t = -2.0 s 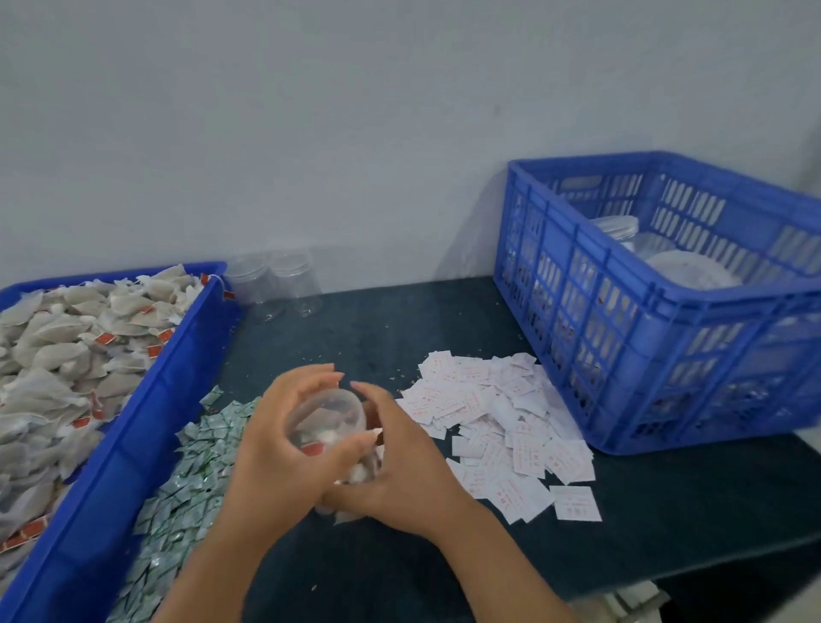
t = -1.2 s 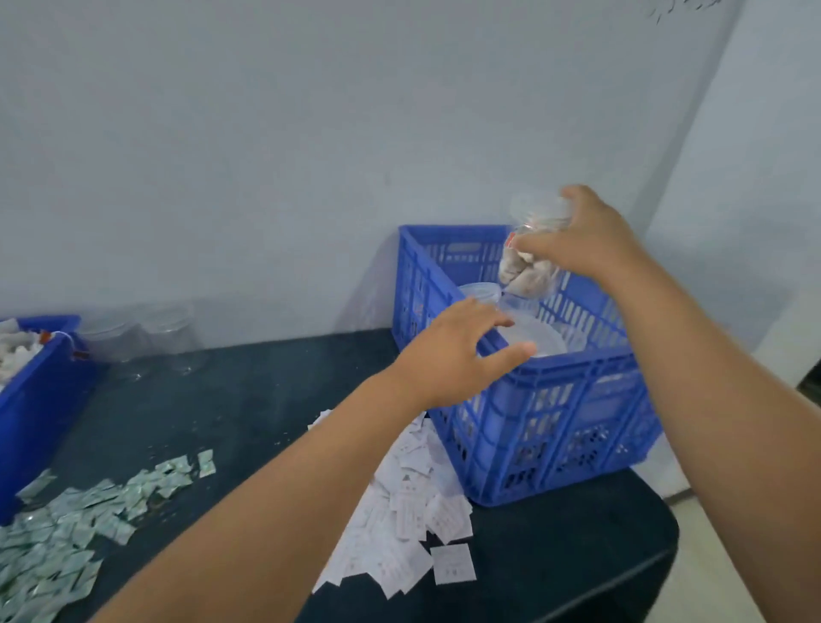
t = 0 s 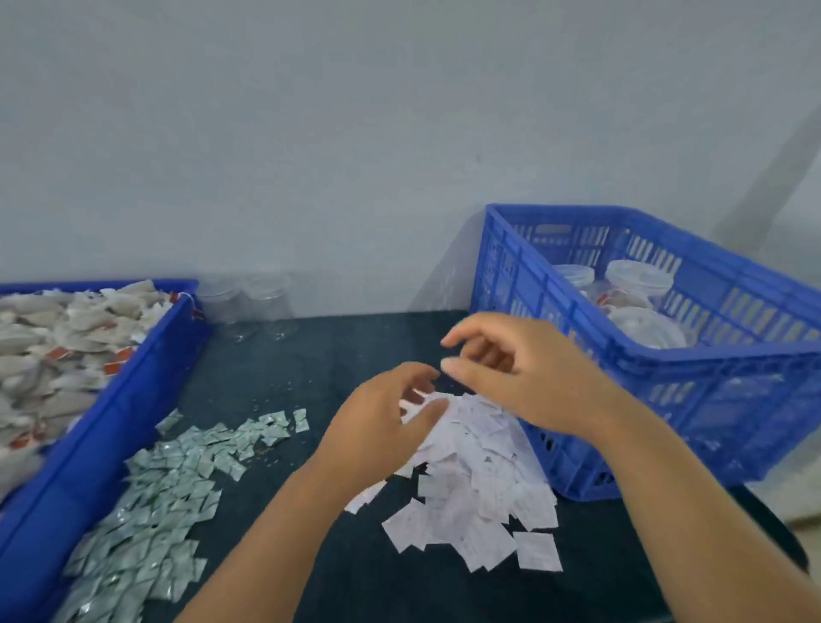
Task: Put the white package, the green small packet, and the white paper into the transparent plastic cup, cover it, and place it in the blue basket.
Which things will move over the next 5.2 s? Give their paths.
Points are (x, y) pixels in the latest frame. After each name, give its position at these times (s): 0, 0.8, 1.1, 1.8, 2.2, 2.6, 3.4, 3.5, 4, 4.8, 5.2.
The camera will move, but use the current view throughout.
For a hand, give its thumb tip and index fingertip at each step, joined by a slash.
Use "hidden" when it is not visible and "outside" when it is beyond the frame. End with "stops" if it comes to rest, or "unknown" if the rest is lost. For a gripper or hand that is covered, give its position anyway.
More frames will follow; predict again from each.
clear plastic cup: (271, 307) (271, 307) (272, 306) (291, 409) (309, 442) (326, 458) (304, 479) (305, 479) (302, 465) (319, 454) (309, 462)
round clear plastic lid: (266, 285) (266, 285) (268, 287) (281, 372) (303, 409) (308, 444) (277, 466) (265, 470) (255, 449) (272, 498) (272, 498)
left hand: (444, 401)/(440, 381) (298, 441)/(274, 464) (303, 441)/(279, 463) (284, 443)/(275, 458) (242, 414)/(253, 402) (340, 473)/(344, 409) (291, 533)/(318, 429) (298, 509)/(297, 423) (275, 423)/(249, 437) (247, 424)/(237, 414) (79, 374)/(98, 336)
right hand: (445, 360)/(443, 349) (259, 335)/(297, 309) (252, 321)/(294, 299) (263, 442)/(305, 385) (283, 476)/(317, 414) (283, 501)/(312, 434) (271, 517)/(292, 438) (278, 516)/(294, 436) (281, 476)/(317, 414) (286, 499)/(316, 426) (275, 510)/(307, 435)

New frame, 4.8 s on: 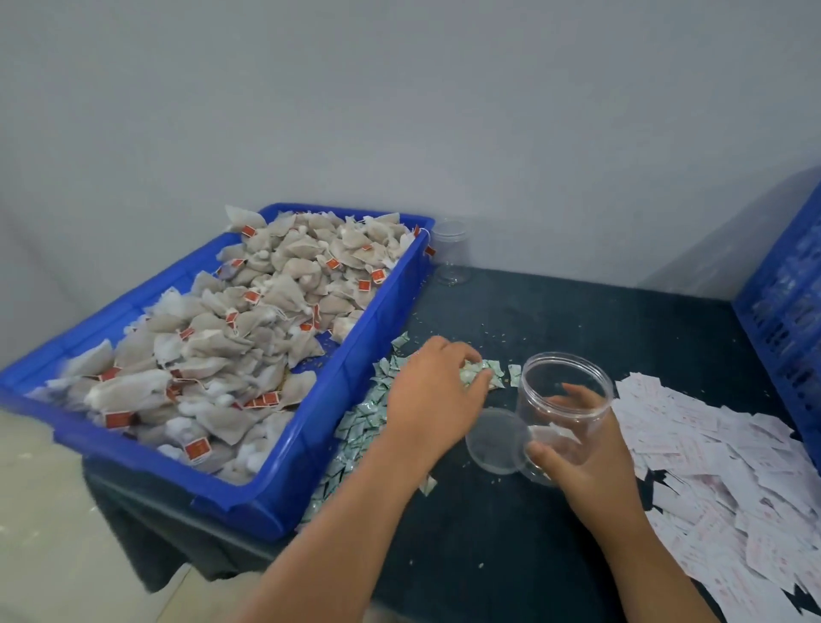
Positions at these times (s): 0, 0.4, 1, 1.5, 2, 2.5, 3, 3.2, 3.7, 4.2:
clear plastic cup: (561, 419) (549, 423) (540, 420) (549, 425) (550, 426) (544, 427) (547, 426) (551, 419) (546, 422) (555, 417)
bunch of white tea bags: hidden hidden hidden (334, 323) (308, 315) (385, 260) (531, 372) (529, 396) (521, 397) (519, 413)
left hand: (489, 366)/(477, 353) (355, 284)/(366, 256) (377, 270)/(374, 267) (344, 338)/(326, 345) (322, 320)/(302, 325) (408, 215)/(396, 194) (570, 346)/(563, 344) (582, 389)/(549, 363) (541, 356)/(541, 358) (514, 383)/(508, 375)
right hand: (516, 450)/(558, 389) (507, 456)/(547, 395) (505, 473)/(533, 395) (514, 463)/(543, 395) (519, 456)/(549, 393) (512, 457)/(543, 394) (510, 453)/(544, 395) (518, 444)/(547, 391) (509, 448)/(544, 392) (516, 448)/(553, 390)

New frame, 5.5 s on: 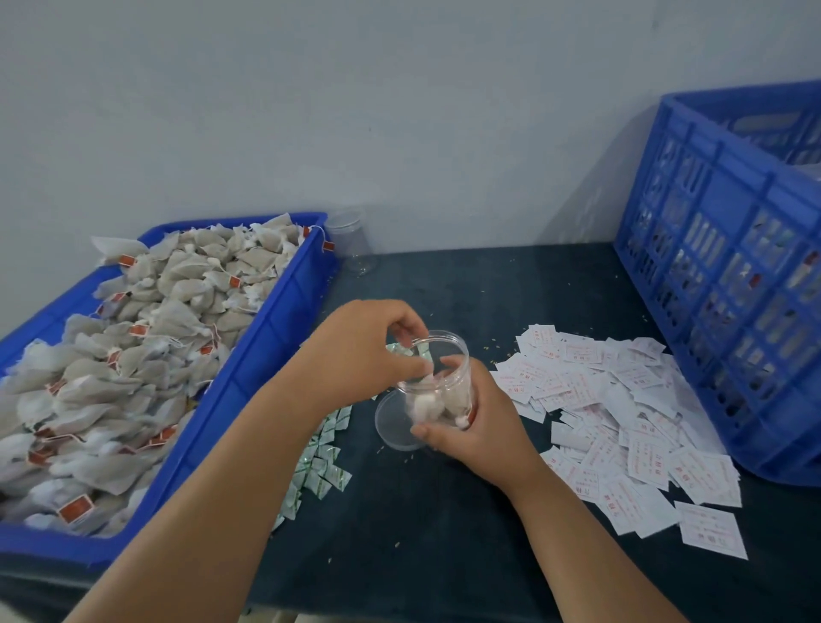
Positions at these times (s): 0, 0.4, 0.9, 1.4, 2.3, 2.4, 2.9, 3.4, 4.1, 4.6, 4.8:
clear plastic cup: (436, 388) (430, 393) (429, 392) (432, 390) (435, 388) (436, 390) (438, 388) (432, 387) (440, 384) (556, 330) (550, 330)
bunch of white tea bags: (437, 402) (433, 409) (430, 408) (433, 405) (437, 409) (438, 411) (440, 408) (435, 407) (443, 409) (549, 353) (543, 354)
white tea bag with red tag: hidden hidden hidden (207, 324) (433, 386) (434, 388) (436, 387) (435, 387) hidden hidden hidden
small green packet: hidden hidden hidden hidden hidden hidden (354, 377) (384, 323) (441, 370) (568, 319) (561, 319)
left hand: (431, 359)/(428, 341) (312, 281)/(320, 284) (213, 394)/(217, 396) (223, 325)/(213, 317) (364, 391)/(353, 376) (360, 385)/(355, 378) (359, 378)/(347, 374) (368, 320)/(379, 333) (420, 356)/(437, 367) (494, 399)/(504, 383) (517, 389)/(506, 391)
right hand: (413, 427)/(436, 364) (410, 444)/(430, 369) (410, 440)/(425, 369) (415, 436)/(428, 367) (412, 435)/(433, 367) (413, 434)/(433, 366) (414, 428)/(435, 364) (413, 437)/(432, 367) (410, 433)/(436, 361) (512, 345)/(565, 315) (507, 348)/(563, 314)

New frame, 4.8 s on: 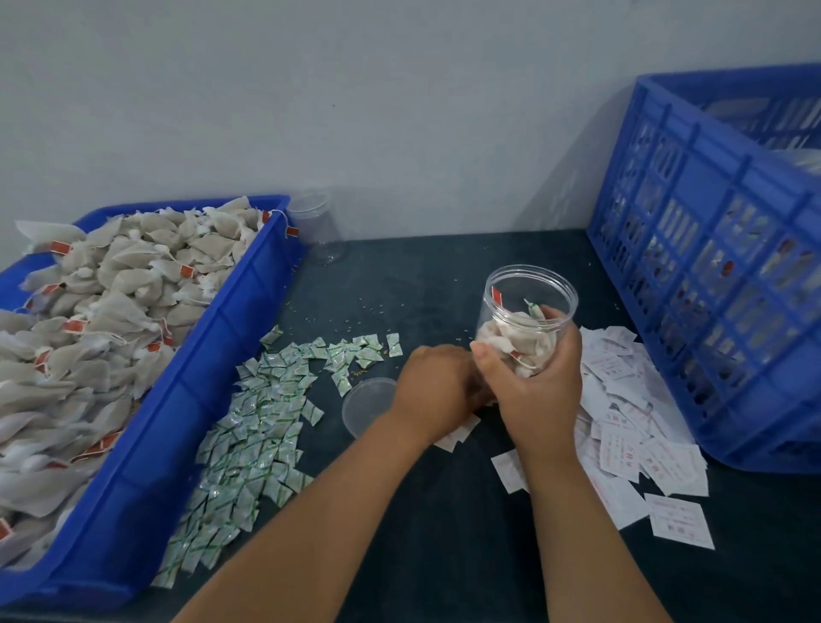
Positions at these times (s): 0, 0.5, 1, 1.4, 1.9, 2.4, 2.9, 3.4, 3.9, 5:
clear plastic cup: (523, 322) (530, 323) (468, 343) (474, 342) (481, 338) (456, 351) (440, 361) (451, 354) (397, 398) (413, 408)
round clear plastic lid: (372, 407) (372, 407) (372, 407) (372, 407) (372, 407) (372, 407) (372, 407) (382, 406) (347, 336) (395, 382)
bunch of white tea bags: (516, 348) (521, 347) (468, 365) (473, 362) (478, 359) (456, 373) (443, 385) (450, 376) (404, 416) (417, 423)
small green packet: (535, 311) (541, 311) (479, 326) (483, 323) (489, 321) (463, 333) hidden hidden hidden hidden
white paper slip: hidden hidden (407, 337) (403, 353) (402, 337) (401, 278) (439, 365) (449, 357) (399, 400) hidden
blank white paper slip: hidden hidden (416, 341) (416, 356) (418, 360) (397, 373) stops
left hand: (489, 384)/(478, 385) (461, 393)/(460, 396) (424, 346)/(379, 371) (414, 355)/(400, 385) (448, 370)/(410, 333) (405, 276)/(414, 262) (395, 284)/(435, 303) (390, 412)/(361, 369) (366, 320)/(371, 281) (450, 358)/(434, 339)
right hand: (478, 342)/(537, 305) (485, 340)/(539, 305) (434, 379)/(477, 319) (442, 371)/(483, 319) (445, 366)/(483, 320) (423, 390)/(460, 326) (407, 404)/(443, 334) (417, 395)/(457, 326) (379, 447)/(392, 365) (379, 446)/(386, 383)

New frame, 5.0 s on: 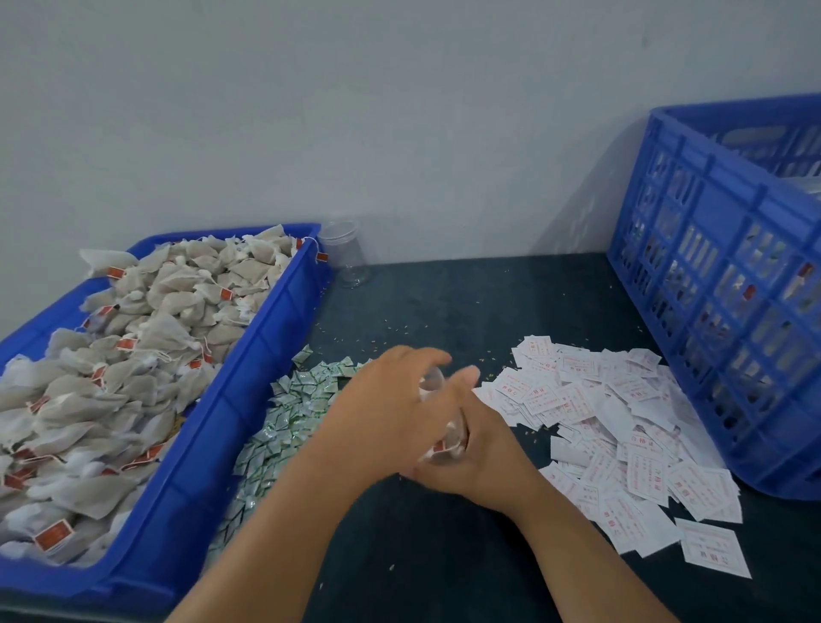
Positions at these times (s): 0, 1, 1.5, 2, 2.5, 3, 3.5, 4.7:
clear plastic cup: (441, 424) (425, 417) (426, 417) (422, 445) hidden outside outside hidden
round clear plastic lid: (426, 398) (409, 393) (425, 380) (429, 412) hidden outside outside hidden
bunch of white tea bags: (444, 439) (431, 432) (432, 428) (418, 472) outside outside hidden hidden
white paper slip: hidden (419, 402) (420, 399) (430, 425) outside hidden hidden hidden
left hand: (477, 376)/(461, 358) (446, 400)/(430, 343) (447, 399)/(406, 321) (381, 366)/(427, 368) (750, 250)/(772, 282) outside outside (415, 417)/(389, 445)
right hand: (407, 461)/(415, 401) (400, 454)/(411, 397) (415, 447)/(422, 378) (398, 463)/(412, 364) outside outside outside (380, 345)/(390, 336)

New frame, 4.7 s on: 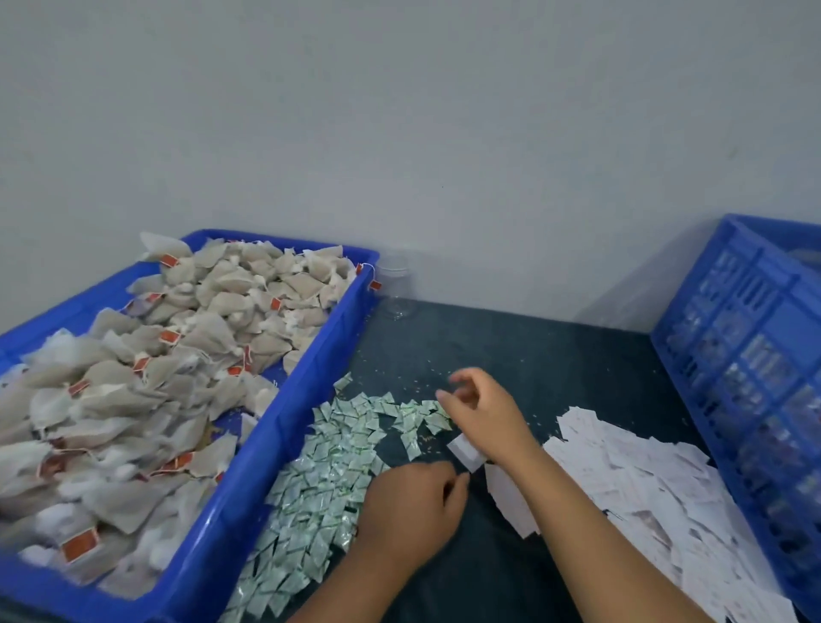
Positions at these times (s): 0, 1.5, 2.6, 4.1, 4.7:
clear plastic cup: (395, 285) (404, 301) (495, 505) (512, 495) (492, 500)
round clear plastic lid: (394, 263) (406, 273) (515, 470) (435, 497) (429, 500)
left hand: (466, 477)/(433, 502) (464, 473)/(436, 496) (546, 505)/(553, 415) (437, 472)/(424, 440) (242, 398)/(276, 367)
right hand: (436, 392)/(444, 384) (380, 308)/(416, 291) (476, 534)/(483, 468) (477, 522)/(516, 451) (453, 536)/(491, 469)

